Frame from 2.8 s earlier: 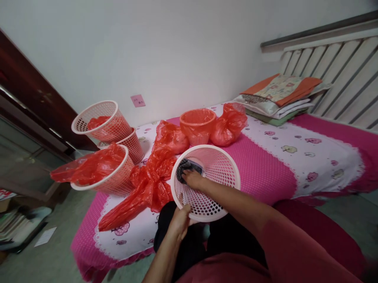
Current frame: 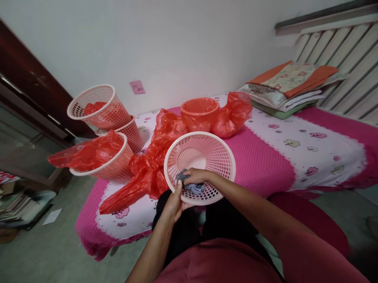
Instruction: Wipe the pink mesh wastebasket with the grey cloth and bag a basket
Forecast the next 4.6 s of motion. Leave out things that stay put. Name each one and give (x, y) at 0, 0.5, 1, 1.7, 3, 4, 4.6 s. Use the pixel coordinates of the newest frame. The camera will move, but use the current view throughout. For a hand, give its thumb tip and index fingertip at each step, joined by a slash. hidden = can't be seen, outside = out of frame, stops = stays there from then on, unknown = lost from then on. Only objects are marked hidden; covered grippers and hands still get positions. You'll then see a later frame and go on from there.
grey cloth: (190, 182) (193, 188) (189, 186) hidden (193, 157) (190, 180) (194, 188)
left hand: (181, 180)/(190, 181) (181, 179)/(193, 180) (182, 177)/(193, 178) (192, 195)/(190, 183) (197, 197)/(197, 189) stops
right hand: (185, 184)/(183, 184) (185, 190)/(185, 189) (187, 207)/(188, 190) unknown

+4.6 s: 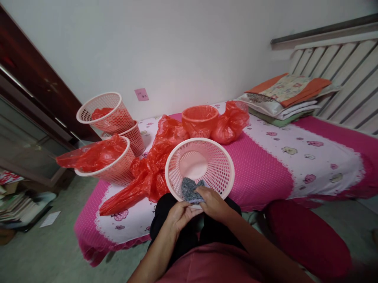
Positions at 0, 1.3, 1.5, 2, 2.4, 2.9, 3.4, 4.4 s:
grey cloth: (193, 191) (197, 195) (205, 171) (193, 175) (193, 177) (194, 188) (195, 190) (196, 193)
left hand: (194, 203)/(195, 195) (186, 190)/(192, 192) (191, 197)/(193, 193) (194, 203)/(194, 194) (193, 202)/(194, 194) (193, 198)/(196, 194) (193, 196)/(193, 192) unknown
right hand: (202, 202)/(194, 198) (210, 197)/(200, 197) (214, 177)/(203, 169) (191, 180)/(192, 178) (192, 188)/(192, 185) (201, 197)/(199, 198) (201, 202)/(194, 202) (198, 202)/(195, 202)

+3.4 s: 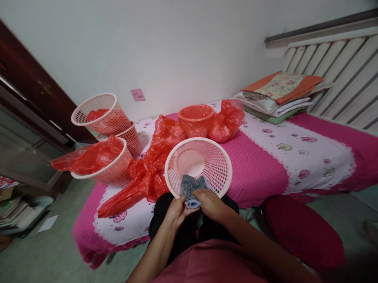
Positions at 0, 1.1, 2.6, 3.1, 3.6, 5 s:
pink mesh wastebasket: (198, 171) hidden (207, 177) (205, 175) (204, 173) (199, 172)
grey cloth: (193, 189) (193, 192) hidden hidden (203, 194) (196, 164)

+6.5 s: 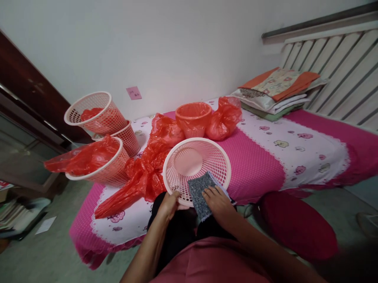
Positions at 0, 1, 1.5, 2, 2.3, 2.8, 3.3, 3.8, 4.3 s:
pink mesh wastebasket: (196, 171) (197, 173) (202, 177) (198, 174) (198, 174) (197, 173) (190, 164) (184, 158) (177, 154)
grey cloth: (203, 194) (193, 161) (190, 174) (194, 186) (198, 198) (216, 197) (246, 176) (249, 180) (240, 184)
left hand: (183, 193)/(183, 188) (187, 199)/(188, 191) (189, 200)/(189, 194) (188, 197)/(187, 190) (187, 198)/(188, 191) (185, 195)/(185, 188) (177, 181)/(164, 172) (194, 186)/(190, 185) (184, 167)/(183, 173)
right hand: (209, 198)/(203, 194) (199, 167)/(191, 160) (189, 184)/(187, 182) unknown

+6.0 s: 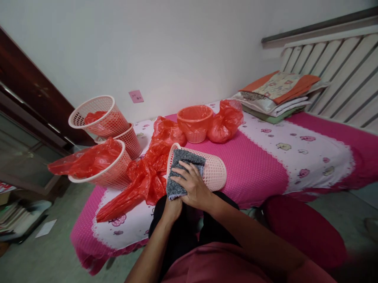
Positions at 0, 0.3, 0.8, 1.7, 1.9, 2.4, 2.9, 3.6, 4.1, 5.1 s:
pink mesh wastebasket: (198, 169) (199, 170) (200, 172) (202, 174) (203, 176) (204, 176) (203, 180) (202, 188) (209, 192) (210, 194)
grey cloth: (183, 171) (183, 170) (186, 162) (187, 167) (188, 163) (187, 159) (198, 173) (228, 174) (253, 155) (205, 162)
left hand: (185, 188)/(183, 177) (181, 191)/(184, 183) (185, 194)/(190, 189) (188, 192)/(190, 187) (193, 190)/(194, 194) (191, 195)/(193, 189) (176, 179)/(174, 173) (179, 157)/(177, 160) (183, 165)/(181, 170) (183, 175)/(185, 175)
right hand: (175, 190)/(169, 179) (175, 188)/(171, 182) (178, 178)/(176, 172) (180, 185)/(176, 179) (181, 177)/(177, 172) (179, 173)/(176, 168) (191, 194)/(190, 186) (233, 191)/(226, 174) (255, 149)/(251, 150) (190, 165)/(187, 167)

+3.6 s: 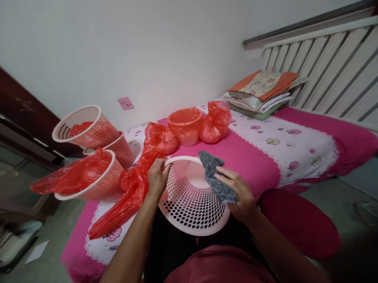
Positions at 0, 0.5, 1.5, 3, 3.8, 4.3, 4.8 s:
pink mesh wastebasket: (194, 193) (202, 196) (203, 198) (204, 197) (196, 197) (191, 195) (190, 187)
grey cloth: (217, 177) (240, 155) (196, 166) (218, 165) (222, 180) (222, 194) (223, 183)
left hand: (171, 163)/(168, 166) (174, 171)/(172, 176) (175, 181)/(177, 181) (176, 180)/(181, 176) (167, 181)/(168, 177) (162, 184)/(163, 179) (161, 188)/(162, 186)
right hand: (223, 193)/(215, 177) (241, 149)/(238, 150) (180, 171)/(177, 172) (193, 169)/(191, 164) (215, 174)/(221, 170) (219, 185)/(224, 183) (219, 178)/(223, 176)

